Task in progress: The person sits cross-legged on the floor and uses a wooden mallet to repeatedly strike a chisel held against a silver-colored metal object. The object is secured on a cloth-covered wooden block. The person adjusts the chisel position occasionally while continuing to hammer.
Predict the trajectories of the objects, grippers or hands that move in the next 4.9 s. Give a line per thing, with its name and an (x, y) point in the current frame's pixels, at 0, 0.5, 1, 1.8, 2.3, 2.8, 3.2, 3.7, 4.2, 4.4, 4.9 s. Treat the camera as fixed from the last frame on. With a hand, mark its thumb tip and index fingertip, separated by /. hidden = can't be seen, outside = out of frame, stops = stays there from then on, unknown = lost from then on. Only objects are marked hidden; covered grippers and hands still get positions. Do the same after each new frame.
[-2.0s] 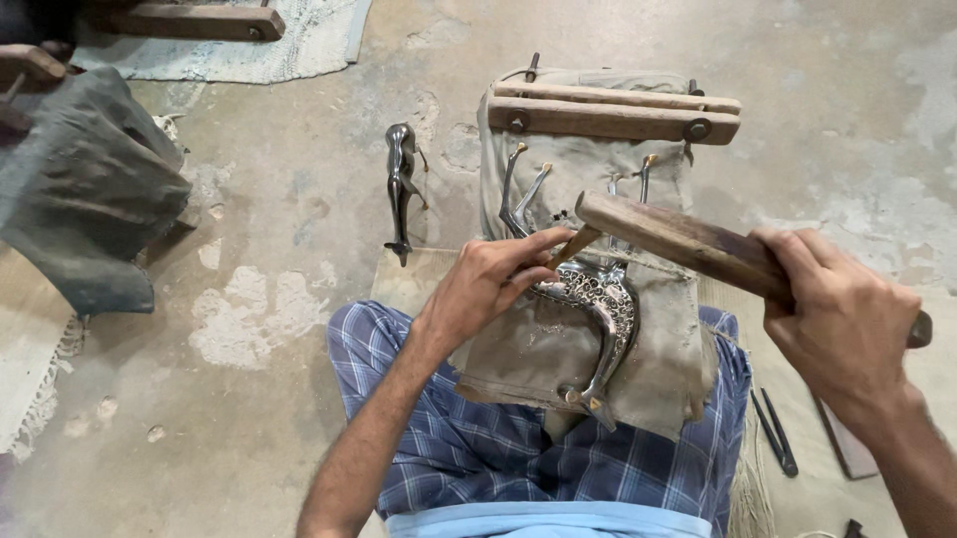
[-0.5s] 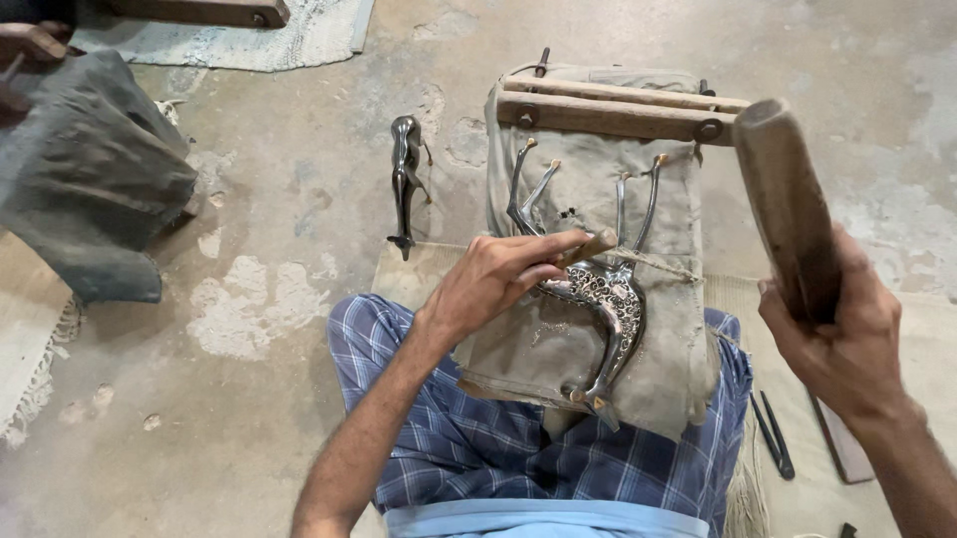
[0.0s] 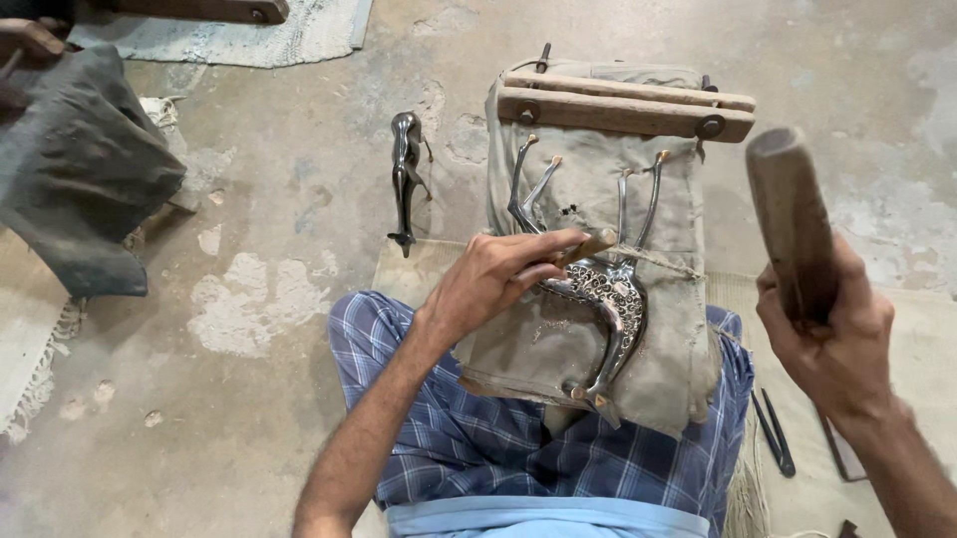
wooden mallet stick: (794, 232) (727, 254) (745, 243) (730, 251) (775, 249) (743, 267) (732, 266) (733, 280) (735, 282) (798, 253) (796, 261)
left hand: (559, 276)/(583, 233) (561, 275)/(582, 230) (558, 275)/(580, 227) (558, 275)/(579, 230) (558, 276)/(580, 233) (559, 276)/(583, 233) (559, 278)/(584, 236) (562, 277)/(594, 236) (562, 280)/(596, 244) stops
right hand: (769, 290)/(813, 224) (773, 305)/(767, 234) (775, 291)/(793, 215) (768, 310)/(777, 232) (778, 294)/(819, 223) (794, 288)/(777, 232) (766, 309)/(764, 242) (770, 312)/(759, 252) (780, 303)/(763, 247) (781, 306)/(821, 235) (785, 305)/(824, 228)

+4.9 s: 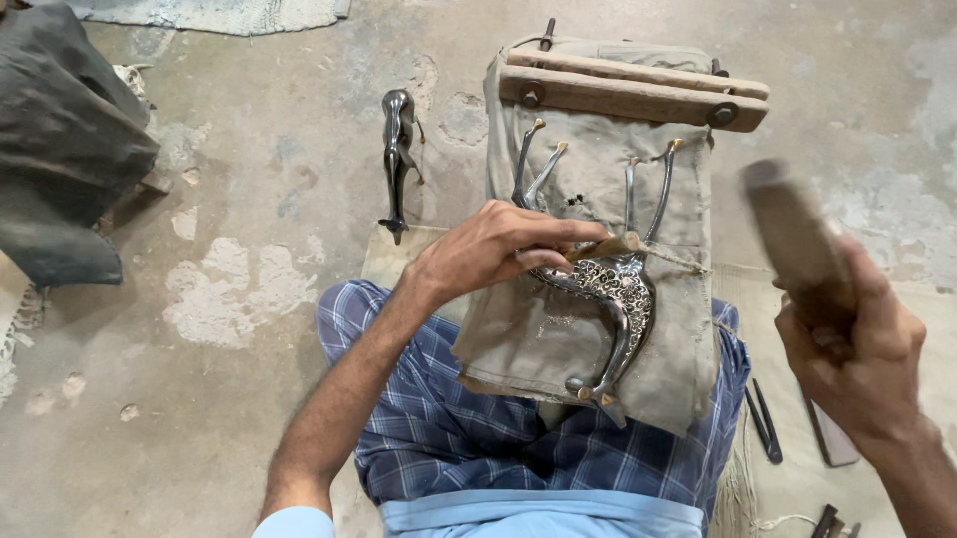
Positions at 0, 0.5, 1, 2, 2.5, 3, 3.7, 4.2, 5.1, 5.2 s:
wooden mallet stick: (804, 257) (791, 249) (792, 251) (761, 261) (776, 279) (858, 310) (731, 174) (701, 161) (709, 172) (704, 174)
small chisel: (601, 248) (602, 246) (594, 241) (585, 250) (578, 256) (525, 187) (550, 204) stops
left hand: (567, 271)/(602, 236) (565, 268)/(601, 231) (559, 267)/(593, 222) (555, 270)/(586, 235) (548, 275)/(579, 243) (526, 230)/(527, 169) (540, 241)/(553, 183) stops
right hand: (789, 301)/(836, 225) (800, 303)/(833, 215) (791, 298)/(828, 218) (809, 287)/(813, 209) (769, 307)/(807, 236) (731, 329)/(770, 298) (761, 269)/(793, 178) (782, 221)/(761, 130) (782, 235)/(748, 142) (785, 223)/(746, 147)

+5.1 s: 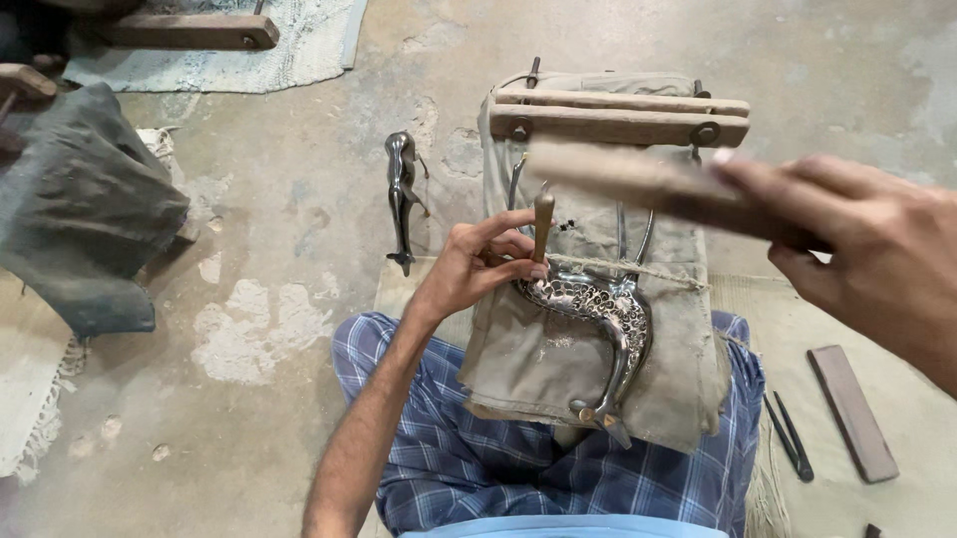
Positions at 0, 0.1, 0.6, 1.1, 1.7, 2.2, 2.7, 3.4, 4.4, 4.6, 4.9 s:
wooden mallet stick: (691, 194) (686, 197) (687, 201) (685, 202) (702, 163) (697, 157) (673, 200) (709, 141) (679, 165) (677, 178) (685, 154)
right hand: (770, 251)/(724, 165) (771, 238)/(721, 170) (768, 245)/(718, 173) (767, 243)/(719, 175) (777, 227)/(756, 132) (769, 236)/(754, 140) (771, 246)/(704, 167) (774, 230)/(759, 125) (768, 214)/(725, 129) (761, 220)/(703, 146) (767, 216)/(738, 122)

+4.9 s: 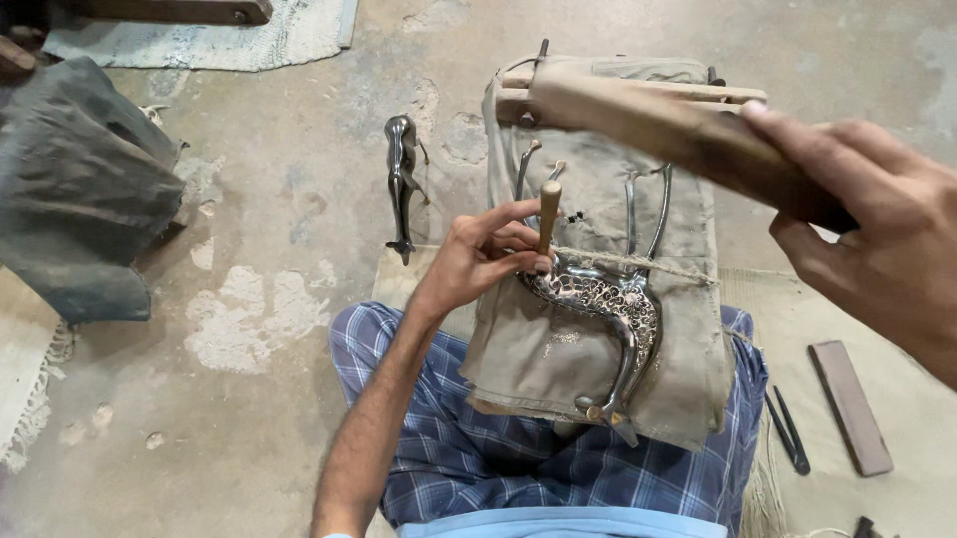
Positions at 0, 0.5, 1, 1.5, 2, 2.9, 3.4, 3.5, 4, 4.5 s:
wooden mallet stick: (703, 142) (702, 146) (683, 192) (742, 170) (726, 158) (713, 158) (720, 127) (723, 125) (740, 105) (713, 132)
small chisel: (547, 221) (541, 228) (540, 233) (534, 191) (563, 199) stops
left hand: (540, 261)/(546, 201) (537, 264)/(543, 207) (535, 263)/(542, 209) (533, 236)/(534, 177) (553, 244)/(556, 179) stops
right hand: (787, 207)/(762, 108) (778, 214)/(763, 116) (790, 228)/(723, 151) (824, 247)/(797, 141) (805, 214)/(766, 126) (797, 208)/(749, 146) (806, 184)/(769, 100) (797, 197)/(779, 140) (811, 186)/(784, 86) (784, 196)/(754, 127)

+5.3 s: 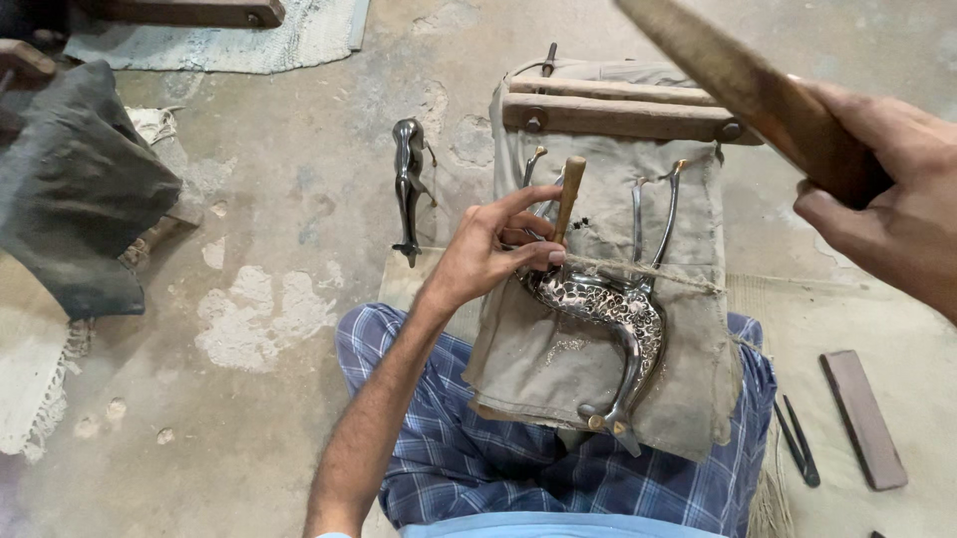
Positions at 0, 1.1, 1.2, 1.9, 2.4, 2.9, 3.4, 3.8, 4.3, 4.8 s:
wooden mallet stick: (755, 93) (726, 156) (760, 103) (723, 160) (727, 153) (751, 123) (746, 125) (719, 163) (722, 153) (725, 147)
right hand: (806, 190)/(797, 88) (822, 213)/(769, 124) (810, 200)/(799, 95) (820, 209)/(762, 124) (817, 213)/(767, 118) (829, 204)/(802, 99) (816, 200)/(784, 96) (824, 207)/(754, 124) (821, 207)/(770, 114) (822, 205)/(763, 112)

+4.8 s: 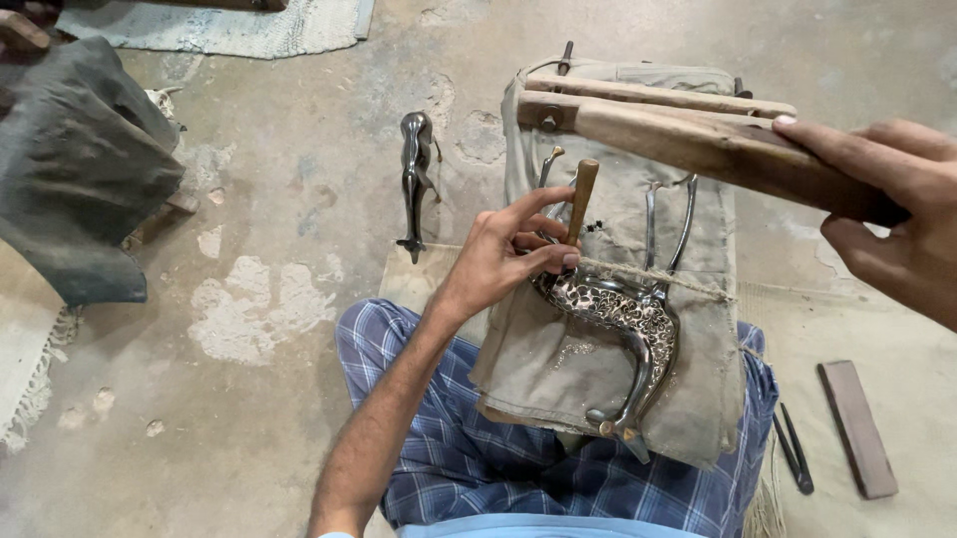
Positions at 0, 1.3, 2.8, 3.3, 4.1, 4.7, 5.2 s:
wooden mallet stick: (745, 157) (750, 183) (823, 185) (767, 220) (859, 255) (754, 243) (723, 265)
small chisel: (579, 206) (577, 212) (609, 219) (605, 217) (535, 201) (536, 236) (565, 260)
left hand: (566, 248)/(572, 189) (563, 254)/(573, 198) (581, 255)/(614, 198) (579, 259)/(608, 195) (543, 249)/(541, 188) (546, 274)/(535, 218) (554, 286)/(569, 242)
right hand: (839, 219)/(786, 124) (844, 243)/(801, 141) (832, 277)/(873, 183) (827, 297)/(819, 202) (803, 343)/(836, 293) (751, 341)/(779, 273) (793, 342)/(798, 256)

